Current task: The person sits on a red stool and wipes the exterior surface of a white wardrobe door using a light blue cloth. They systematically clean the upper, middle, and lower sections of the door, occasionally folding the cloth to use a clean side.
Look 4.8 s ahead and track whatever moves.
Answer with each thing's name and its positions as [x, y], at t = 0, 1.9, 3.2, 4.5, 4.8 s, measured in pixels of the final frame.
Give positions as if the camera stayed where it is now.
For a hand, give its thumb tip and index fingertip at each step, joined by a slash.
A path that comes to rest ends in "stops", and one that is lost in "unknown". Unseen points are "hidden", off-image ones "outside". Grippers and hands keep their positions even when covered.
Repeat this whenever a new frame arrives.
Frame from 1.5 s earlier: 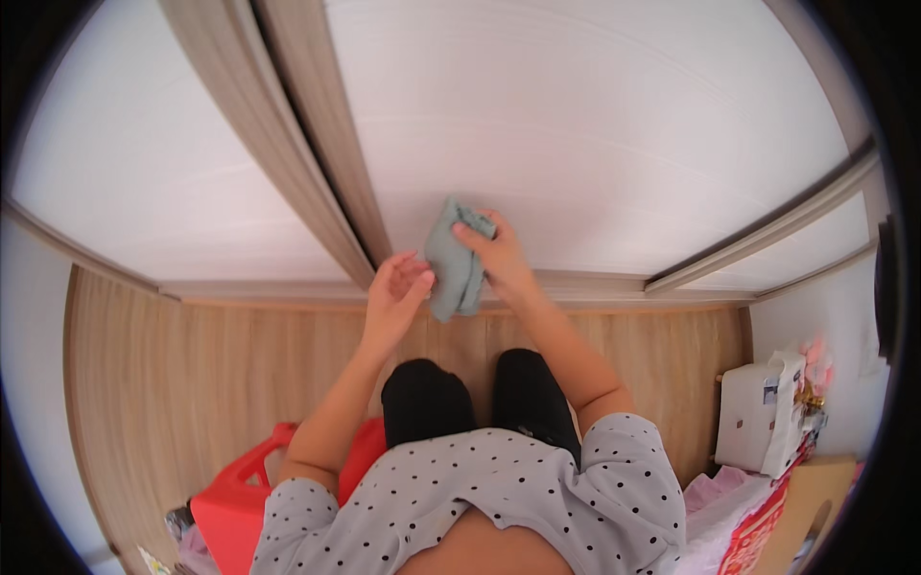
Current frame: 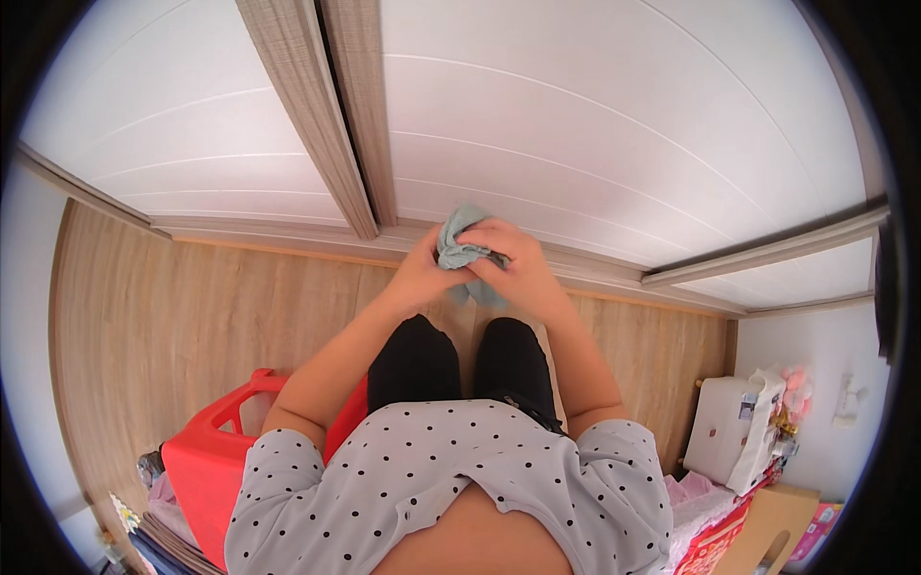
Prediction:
light blue cloth: [463, 247] hidden [506, 238] [579, 223] [575, 227]
white sliding wardrobe door: [604, 129] [585, 117] [629, 180] [646, 166] [646, 168]
white sliding wardrobe door: [187, 122] [194, 73] [213, 100] stops
left hand: [474, 264]/[469, 223] [396, 167]/[372, 116] [549, 145]/[526, 104] [616, 167]/[594, 124] [617, 167]/[595, 123]

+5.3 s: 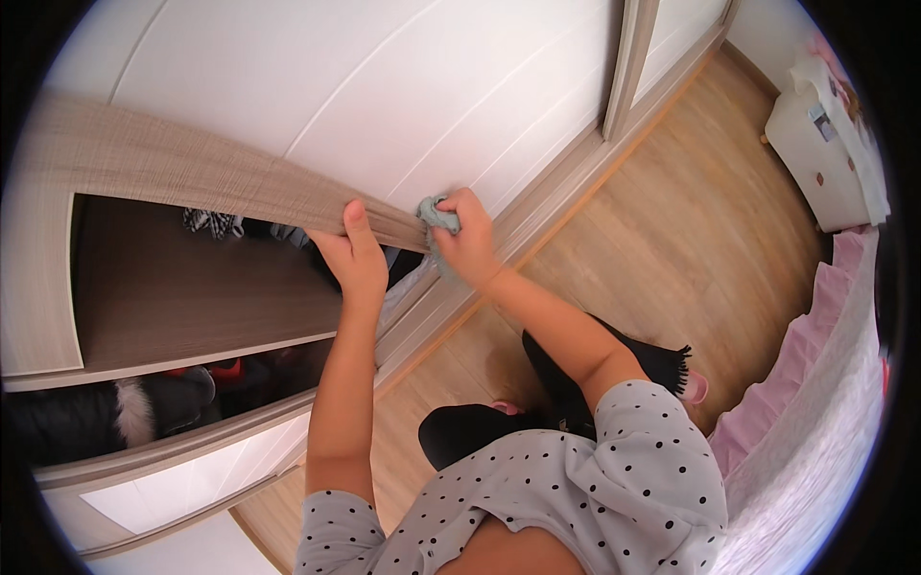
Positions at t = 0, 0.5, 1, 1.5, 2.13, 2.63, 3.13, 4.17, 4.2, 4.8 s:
light blue cloth: [437, 224] [485, 179] [446, 209] [515, 73] [454, 90] [547, 176] [536, 205] [503, 241] [502, 244] [477, 256]
white sliding wardrobe door: [389, 108] [385, 112] [374, 99] [353, 88] [354, 96] [357, 101] [355, 124] [486, 118] [488, 115] [471, 46]
left hand: [353, 202]/[311, 190] [350, 209]/[311, 193] [347, 210]/[307, 193] [317, 244]/[277, 231] [281, 282]/[261, 281] [287, 276]/[262, 274] [297, 276]/[266, 268] [430, 353]/[417, 324] [438, 363]/[426, 333] [493, 247]/[412, 213]
right hand: [438, 212]/[448, 206] [476, 181]/[488, 169] [455, 203]/[462, 188] [522, 67]/[533, 51] [464, 117]/[474, 80] [563, 154]/[575, 161] [541, 200]/[552, 181] [503, 254]/[498, 239] [497, 262]/[492, 245] [507, 263]/[503, 243]

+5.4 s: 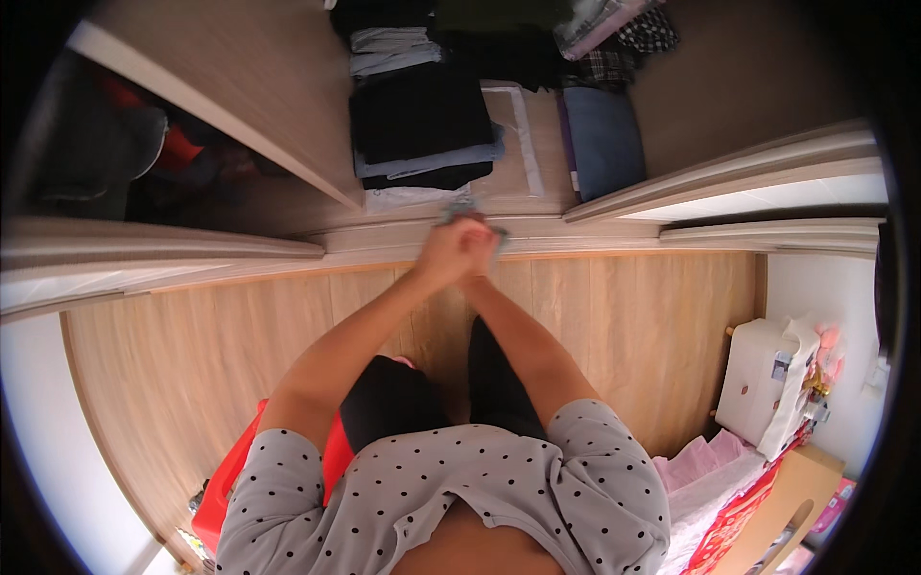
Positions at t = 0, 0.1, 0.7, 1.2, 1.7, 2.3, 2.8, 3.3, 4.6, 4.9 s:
light blue cloth: [468, 216] [439, 217] [542, 115] [551, 140] [562, 203] [468, 209] [397, 223] [364, 227] [597, 238] [475, 236]
left hand: [474, 246]/[482, 232] [437, 228]/[445, 215] [441, 216]/[440, 194] [430, 199]/[421, 204] [426, 175]/[423, 172] [427, 174]/[426, 171] [468, 313]/[473, 305] [397, 352]/[399, 346] [402, 347]/[403, 341] [410, 346]/[411, 341]
right hand: [452, 232]/[457, 220] [420, 237]/[425, 224] [533, 130]/[541, 108] [545, 167]/[535, 152] [552, 219]/[556, 199] [449, 223]/[455, 193] [388, 252]/[380, 225] [351, 240]/[344, 229] [590, 247]/[600, 228] [466, 251]/[465, 226]

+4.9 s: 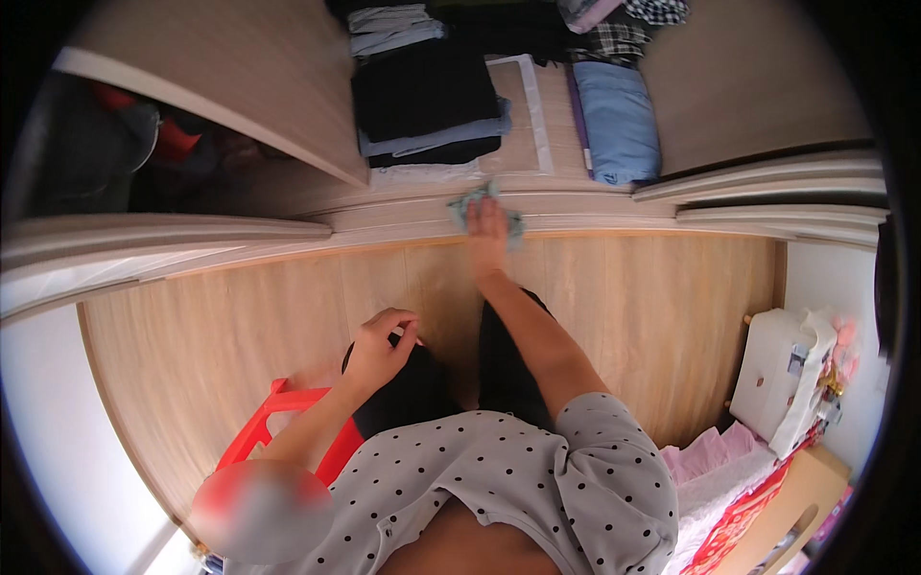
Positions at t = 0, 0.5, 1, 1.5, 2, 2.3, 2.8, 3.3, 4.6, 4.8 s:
light blue cloth: [484, 213] [361, 221] [538, 220] [447, 252] [439, 266] [447, 245] [222, 294] [222, 357] [213, 386] [195, 373]
white sliding wardrobe door: [129, 262] [129, 262] [129, 262] [55, 269] [109, 188] [74, 175] [97, 296] stops
left hand: [412, 325]/[414, 320] [407, 346]/[409, 339] [267, 268]/[236, 242] [278, 254]/[260, 220] [364, 271]/[380, 229] [179, 277]/[175, 272] [174, 337]/[181, 314] [166, 345]/[198, 301] [238, 292]/[246, 255] [224, 436]/[163, 391]
right hand: [475, 228]/[473, 202] [359, 240]/[346, 230] [542, 222]/[536, 198] [479, 244]/[442, 234] [440, 287]/[448, 236] [453, 264]/[450, 206] [211, 273]/[222, 226] [210, 384]/[179, 271] [88, 364]/[149, 283] [86, 325]/[131, 282]

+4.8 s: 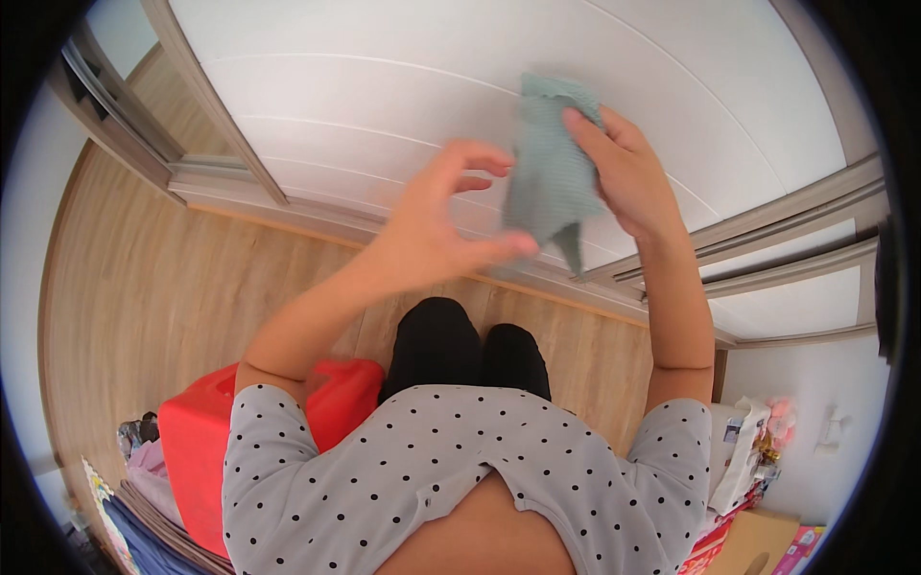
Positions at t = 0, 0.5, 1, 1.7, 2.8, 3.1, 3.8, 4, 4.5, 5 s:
light blue cloth: [551, 170] [428, 154] [414, 194] [398, 251] [577, 236] [797, 226] hidden hidden hidden hidden
left hand: [511, 215]/[505, 167] [389, 42]/[405, 43] [397, 82]/[405, 81] [413, 204]/[439, 203] [378, 185]/[395, 200] [152, 74]/[156, 59] [177, 20]/[166, 32] outside unknown
right hand: [568, 115]/[547, 122] [528, 132]/[536, 81] [426, 114]/[420, 127] [382, 335]/[362, 318] [602, 221]/[579, 203] [827, 256]/[822, 217] unknown

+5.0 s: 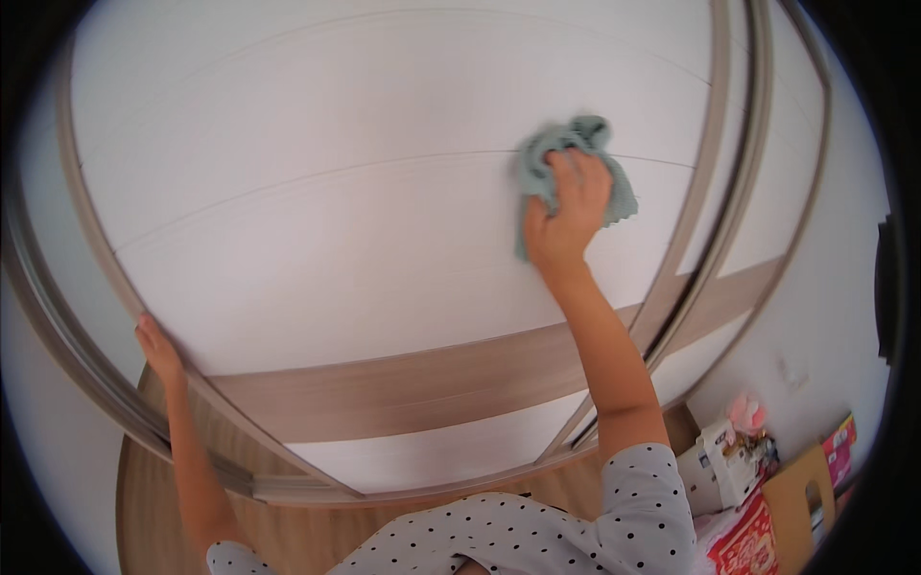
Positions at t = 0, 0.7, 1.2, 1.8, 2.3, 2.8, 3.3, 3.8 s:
light blue cloth: [576, 175] [190, 220] [611, 113] [143, 124] [258, 47] [538, 19] [583, 31] [709, 85]
white sliding wardrobe door: [396, 266] [335, 260] [329, 241] [310, 189] [319, 228] [352, 210] [391, 195] [414, 218]
left hand: [144, 319]/[151, 316] [151, 313]/[162, 324] [157, 321]/[166, 329] [158, 314]/[166, 322] [156, 319]/[162, 323] [155, 318]/[166, 320] [150, 323]/[159, 321] [149, 323]/[153, 317]
right hand: [542, 192]/[548, 157] [187, 254]/[167, 248] [597, 100]/[616, 75] [127, 149]/[102, 136] [238, 68]/[212, 65] [507, 23]/outside [552, 33]/outside [697, 72]/[712, 55]

